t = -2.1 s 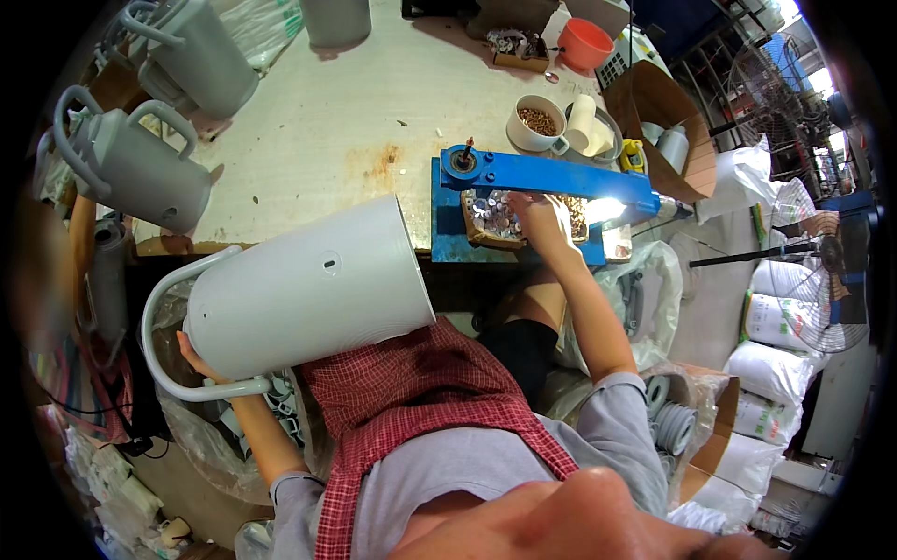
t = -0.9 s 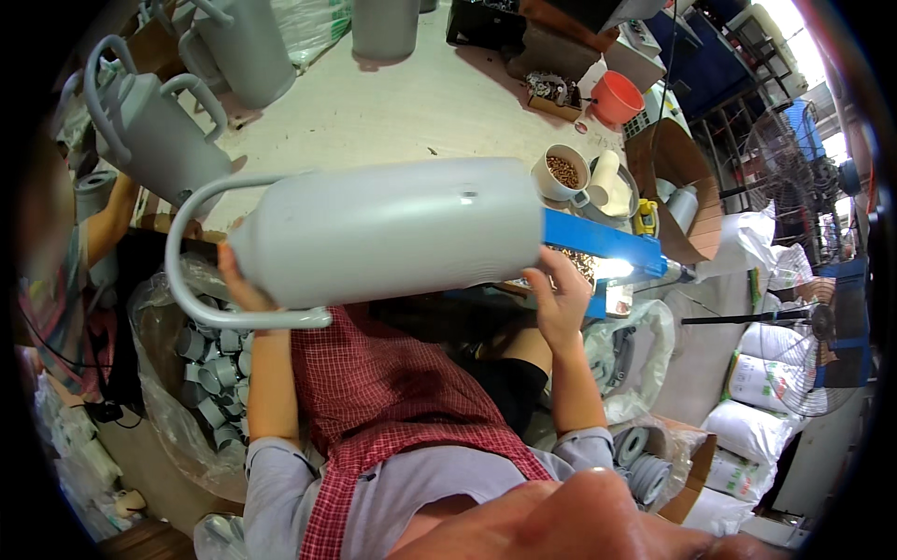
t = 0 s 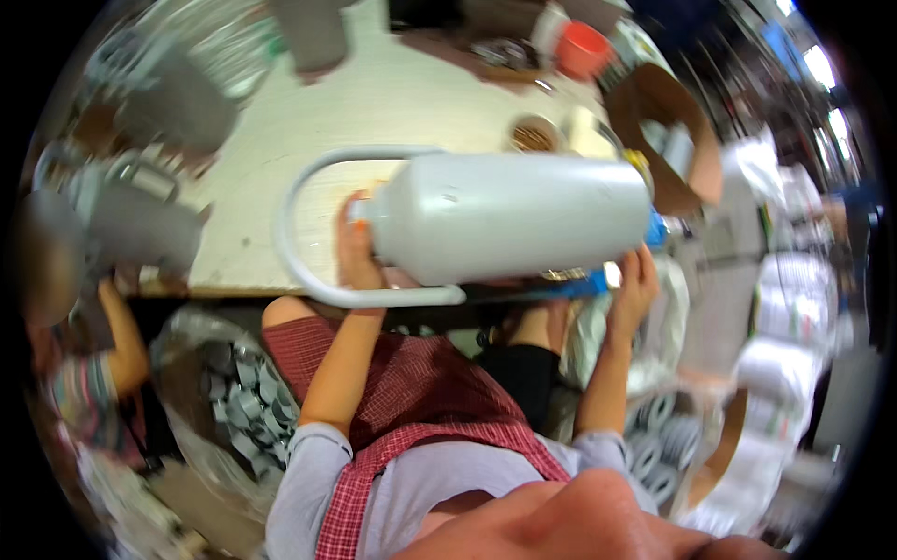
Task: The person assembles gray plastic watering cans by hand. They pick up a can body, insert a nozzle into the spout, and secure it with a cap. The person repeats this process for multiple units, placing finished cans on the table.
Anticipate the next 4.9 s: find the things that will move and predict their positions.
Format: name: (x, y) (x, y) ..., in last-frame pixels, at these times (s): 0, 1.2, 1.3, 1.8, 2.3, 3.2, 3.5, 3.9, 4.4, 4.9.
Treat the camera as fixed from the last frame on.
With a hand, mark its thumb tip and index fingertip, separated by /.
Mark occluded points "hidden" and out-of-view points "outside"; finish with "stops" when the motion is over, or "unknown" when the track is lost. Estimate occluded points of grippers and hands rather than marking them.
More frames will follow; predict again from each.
gray plastic can body with loop handle: (507, 217) (469, 206) (487, 206) (473, 225) (474, 220) (474, 225) (476, 221) (432, 220) (299, 255) (301, 263)
gray plastic side handle: hidden (668, 323) (676, 313) (501, 181) (486, 184) (488, 182) (494, 164) (409, 114) (189, 203) (203, 211)
left hand: (354, 219)/(359, 195) (312, 253)/(318, 226) (339, 248)/(340, 229) (418, 256)/(405, 222) (426, 248)/(399, 209) (426, 250)/(401, 211) (381, 220)/(407, 222) (247, 261)/(272, 240) (183, 361)/(199, 335) (188, 364)/(208, 341)
right hand: (629, 251)/(630, 236) (669, 326)/(682, 313) (677, 312)/(689, 298) (512, 201)/(476, 150) (499, 202)/(468, 165) (493, 201)/(467, 164) (474, 193)/(477, 152) (556, 287)/(559, 275) (560, 262)/(562, 253) (472, 191)/(472, 188)

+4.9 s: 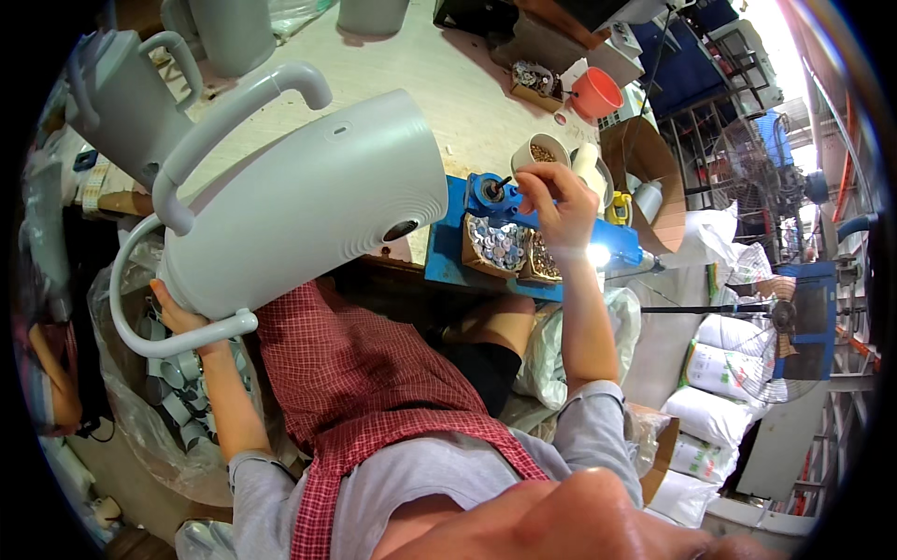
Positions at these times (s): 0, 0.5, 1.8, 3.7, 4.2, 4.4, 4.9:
gray plastic can body with loop handle: (306, 207) (312, 209) (345, 230) (412, 209) (417, 207) (417, 208) (397, 216)
gray plastic side handle: (224, 119) (219, 120) (282, 138) (431, 143) (432, 132) (433, 132) (407, 128)
left hand: (151, 285)/(177, 266) (156, 291)/(178, 267) (174, 276)/(203, 259) (240, 199)/(272, 222) (246, 197)/(276, 201) (247, 194)/(280, 201) (222, 205)/(241, 199)
right hand: (523, 177)/(523, 175) (506, 185)/(509, 171) (521, 182)/(521, 170) (513, 183)/(511, 150) (515, 168)/(513, 139) (515, 174)/(514, 143) (500, 173)/(514, 140)

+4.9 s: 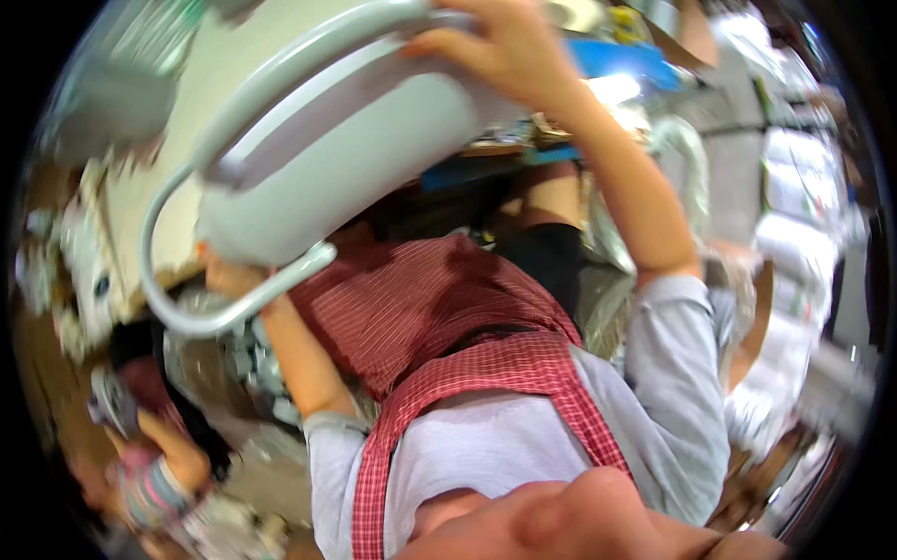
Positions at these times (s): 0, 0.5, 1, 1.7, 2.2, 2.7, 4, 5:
gray plastic can body with loop handle: (343, 154) (309, 132) (226, 173) (387, 242) (304, 294) (283, 279) (100, 218) (100, 218)
gray plastic can body with loop handle: outside outside outside outside outside outside (203, 64) (402, 286)
gray plastic side handle: (294, 67) (237, 55) (128, 144) (278, 194) (192, 301) (199, 298) (93, 154) (93, 154)
round gray plastic base cap: hidden (655, 351) (628, 331) (568, 233) (426, 214) (376, 153) (155, 222) (155, 222)
left hand: (200, 246)/(215, 227) (193, 252)/(218, 210) (159, 319)/(168, 282) (246, 329)/(267, 302) (213, 414)/(220, 388) (213, 430)/(216, 399) unknown
right hand: (409, 45)/outside (404, 66)/(419, 26) (606, 345)/(620, 320) (551, 320)/(595, 243) (453, 374)/(418, 265) (387, 267)/(297, 165) unknown

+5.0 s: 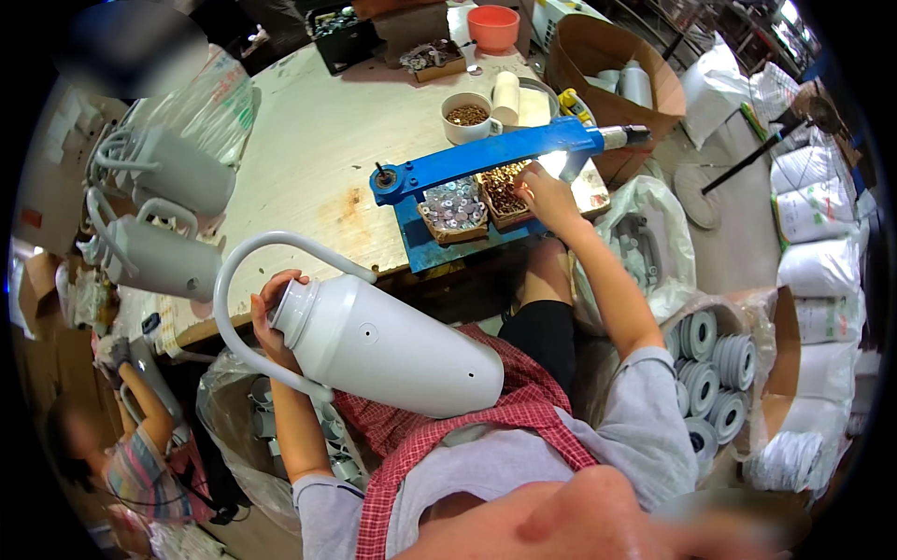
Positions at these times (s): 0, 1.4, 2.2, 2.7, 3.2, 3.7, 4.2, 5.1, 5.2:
gray plastic can body with loop handle: (399, 350) (387, 342) (376, 351) (331, 298) (489, 173) (484, 178) (483, 194) (403, 207) (403, 205)
left hand: (251, 293)/(295, 278) (282, 319)/(283, 330) (272, 341)/(273, 351) (219, 366)/(229, 345) (354, 232)/(372, 225) (352, 234)/(372, 233) (346, 238)/(360, 246) (291, 247)/(311, 224) (295, 247)/(312, 225)
right hand: (520, 191)/(524, 184) (467, 206)/(462, 200) (408, 155)/(393, 150) (418, 199)/(406, 179) (582, 182)/(581, 170) (579, 178)/(578, 166) (569, 188)/(568, 178) (641, 235)/(648, 233) (651, 230)/(657, 226)

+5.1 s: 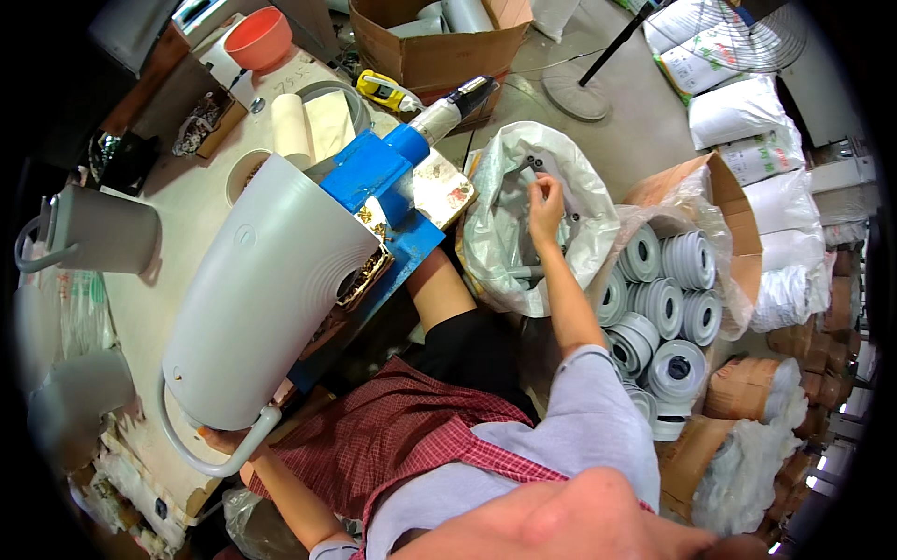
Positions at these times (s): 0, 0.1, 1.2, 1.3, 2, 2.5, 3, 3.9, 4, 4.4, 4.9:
gray plastic can body with loop handle: (266, 294) (265, 292) (284, 269) (264, 285) (227, 337) (228, 339) (225, 349) (220, 361) (222, 352) (208, 381) (231, 447)
gray plastic side handle: hidden (529, 191) (403, 264) (271, 311) (180, 250) (174, 335) (180, 334) (173, 334) (167, 330) (114, 398) (143, 488)
left hand: (196, 426)/(196, 387) (199, 422)/(197, 385) (223, 375)/(237, 359) (224, 376)/(232, 356) (227, 379)/(228, 361) (227, 376)/(227, 361) (228, 378)/(228, 366) (216, 384)/(226, 365) (210, 376)/(224, 356) (178, 433)/(193, 416) (245, 557)/(227, 539)
right hand: (537, 183)/(545, 176) (547, 177)/(553, 169) (413, 234)/(349, 240) (285, 268)/(212, 305) (184, 264)/(169, 227) (194, 349)/(165, 327) (197, 352)/(173, 323) (169, 352)/(177, 326) (154, 346)/(178, 325) (128, 438)/(125, 410) (367, 264)/(358, 259)

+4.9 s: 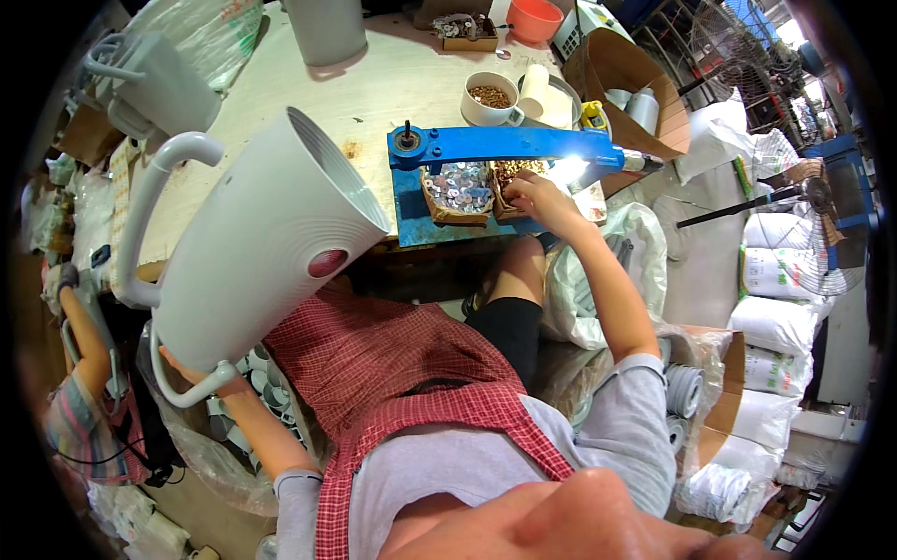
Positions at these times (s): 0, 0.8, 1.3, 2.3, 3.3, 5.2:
gray plastic can body with loop handle: (266, 245) (308, 240) (314, 248) (315, 257) (312, 253) (348, 190)
gray plastic side handle: (143, 199) (222, 184) (230, 180) (231, 186) (229, 193) (332, 117)
left hand: (169, 352)/(167, 320) (183, 328)/(199, 297) (185, 329)/(201, 299) (185, 330)/(200, 304) (184, 335)/(203, 304) (215, 249)/(247, 240)
right hand: (518, 202)/(515, 195) (415, 126)/(422, 117) (410, 125)/(426, 123) (403, 128)/(414, 119) (442, 125)/(427, 110) (417, 118)/(412, 85)

